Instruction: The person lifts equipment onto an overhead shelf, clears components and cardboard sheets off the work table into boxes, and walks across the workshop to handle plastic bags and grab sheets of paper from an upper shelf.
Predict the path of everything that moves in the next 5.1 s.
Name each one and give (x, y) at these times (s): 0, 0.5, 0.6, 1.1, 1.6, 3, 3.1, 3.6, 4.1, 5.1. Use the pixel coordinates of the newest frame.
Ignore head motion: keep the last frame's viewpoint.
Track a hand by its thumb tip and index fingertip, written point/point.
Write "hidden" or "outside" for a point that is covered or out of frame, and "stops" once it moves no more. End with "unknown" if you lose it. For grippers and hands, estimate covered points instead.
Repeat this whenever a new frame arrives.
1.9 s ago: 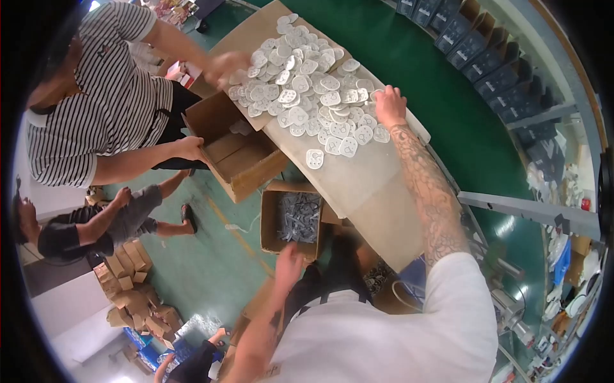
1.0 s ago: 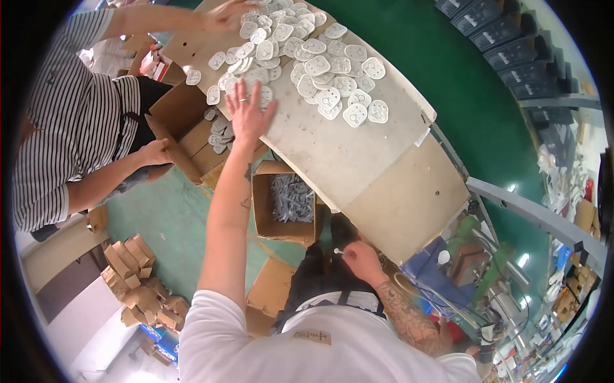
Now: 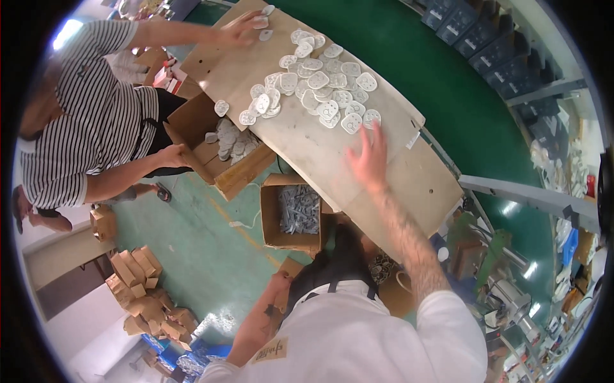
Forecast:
pile of white plastic plates: (321, 84) (294, 86) (283, 91) (267, 100) (327, 75) (256, 101) (234, 116) (164, 235) stops
right hand: (347, 151)/(360, 131) (291, 114)/(290, 89) (277, 119)/(274, 96) (228, 149)/(228, 133) (347, 106)/(364, 89) (273, 125)/(274, 104) (251, 138)/(251, 119) (294, 150)/(296, 140) (332, 128)/(340, 109) (344, 95)/(356, 81)

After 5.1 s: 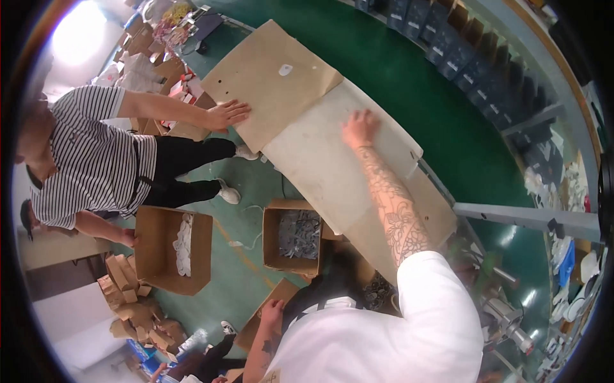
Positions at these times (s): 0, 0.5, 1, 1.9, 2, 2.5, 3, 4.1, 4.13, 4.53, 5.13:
cardboard box of mixed scrap parts: hidden hidden hidden (336, 235) (336, 235) (355, 217) (353, 212) (250, 217) (252, 213) (246, 177) (235, 154)
left hand: (281, 300)/(281, 301) (283, 288)/(284, 288) (286, 277)/(285, 277) (294, 282)/(293, 283) (301, 279)/(300, 280) (353, 239)/(349, 246) (351, 241)/(351, 244) (246, 254)/(249, 257) (246, 248)/(250, 251) (240, 215)/(244, 218) (239, 197)/(243, 200)
right hand: (347, 126)/(358, 113) (408, 152)/(419, 145) (299, 242)/(297, 228) (332, 191)/(335, 176) (336, 192)/(338, 178) (346, 198)/(344, 181) (345, 195)/(343, 179) (336, 193)/(338, 177) (338, 194)/(340, 178) (335, 180)/(339, 164) (248, 153)/(245, 138)

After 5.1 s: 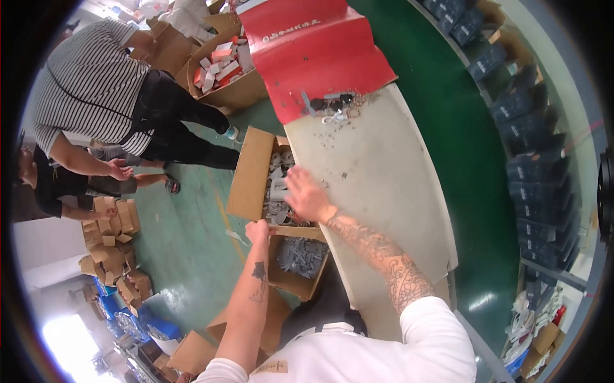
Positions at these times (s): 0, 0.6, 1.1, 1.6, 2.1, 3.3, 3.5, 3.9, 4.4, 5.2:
cardboard box of mixed scrap parts: (276, 187) (266, 162) (267, 168) (271, 171) (276, 170) (263, 150) (269, 160) (284, 175) (282, 189) (282, 202)
bunch of small dark scrap parts: (332, 105) (306, 114) hidden hidden hidden hidden hidden hidden hidden hidden
left hand: (261, 221)/(263, 222) (252, 206)/(255, 207) (257, 208)/(258, 208) (260, 208)/(264, 211) (258, 214)/(261, 215) (246, 191)/(248, 190) (254, 196)/(256, 196) (264, 210)/(268, 211) (265, 216)/(267, 215) (264, 233)/(266, 233)
right hand: (292, 193)/(294, 173) (309, 124)/(312, 108) (322, 130)/(326, 116) (285, 170)/(288, 152) (314, 181)/(324, 161) (324, 127)/(336, 112) (282, 186)/(286, 165) (315, 193)/(320, 173) (351, 244)/(351, 234) (410, 141)/(420, 127)

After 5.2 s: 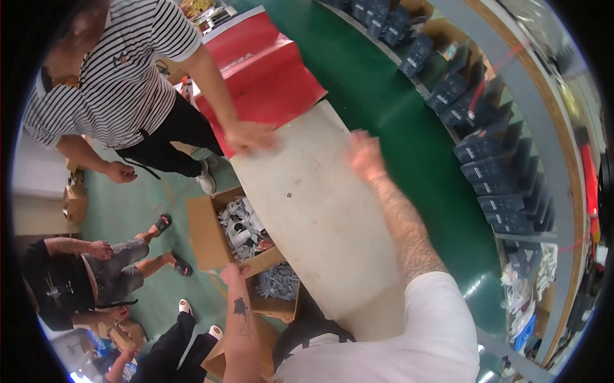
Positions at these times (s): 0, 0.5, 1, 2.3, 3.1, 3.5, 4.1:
cardboard box of mixed scrap parts: (240, 230) (247, 233) (251, 259) (249, 306) (245, 335) (249, 332) (275, 337)
left hand: (233, 262)/(234, 262) (231, 275)/(231, 274) (231, 292)/(231, 289) (226, 327)/(229, 324) (222, 345)/(224, 342) (225, 353)/(227, 350) (236, 345)/(238, 344)
right hand: (351, 151)/(359, 135) (350, 122)/(357, 114) (329, 185)/(330, 168) (315, 344)/(321, 334) (295, 351)/(300, 346) (278, 344)/(283, 341) (298, 362)/(298, 357)

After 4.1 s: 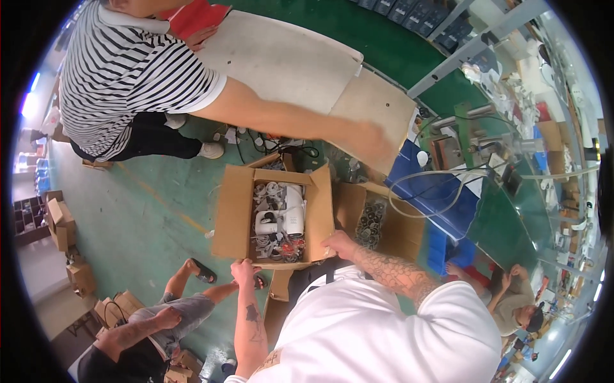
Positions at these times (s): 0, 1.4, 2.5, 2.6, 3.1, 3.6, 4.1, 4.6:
cardboard box of mixed scrap parts: (278, 218) (314, 168) (315, 148) (315, 148) (315, 148) (315, 148) hidden hidden
left hand: (247, 260)/(250, 260) (290, 168)/(291, 166) (315, 204)/(310, 201) (297, 223)/(298, 220) (259, 281)/(260, 282) (254, 249)/(252, 247) (240, 236)/(242, 234) (213, 198)/(214, 197)
right hand: (320, 244)/(318, 238) (352, 187)/(355, 182) (316, 200)/(314, 207) (298, 211)/(293, 221) (291, 214)/(294, 213) (330, 201)/(331, 203) (275, 147)/(276, 149) (242, 55)/(241, 59)

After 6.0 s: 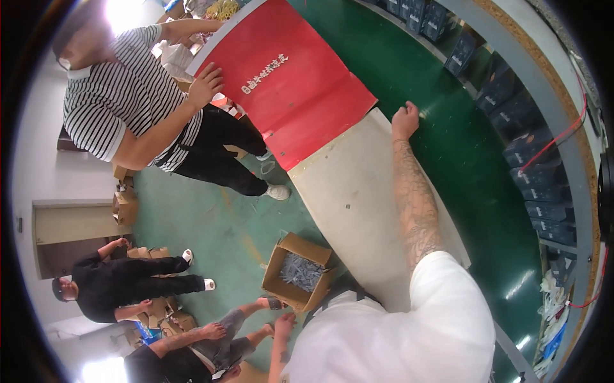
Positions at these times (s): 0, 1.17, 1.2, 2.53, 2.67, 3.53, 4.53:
left hand: (292, 316)/(292, 314) (308, 326)/(309, 325) (310, 328)/(311, 327) outside/(288, 374) outside outside outside
right hand: (396, 109)/(398, 105) (336, 272)/(335, 262) (335, 278)/(334, 271) outside outside (244, 369)/(244, 368) outside

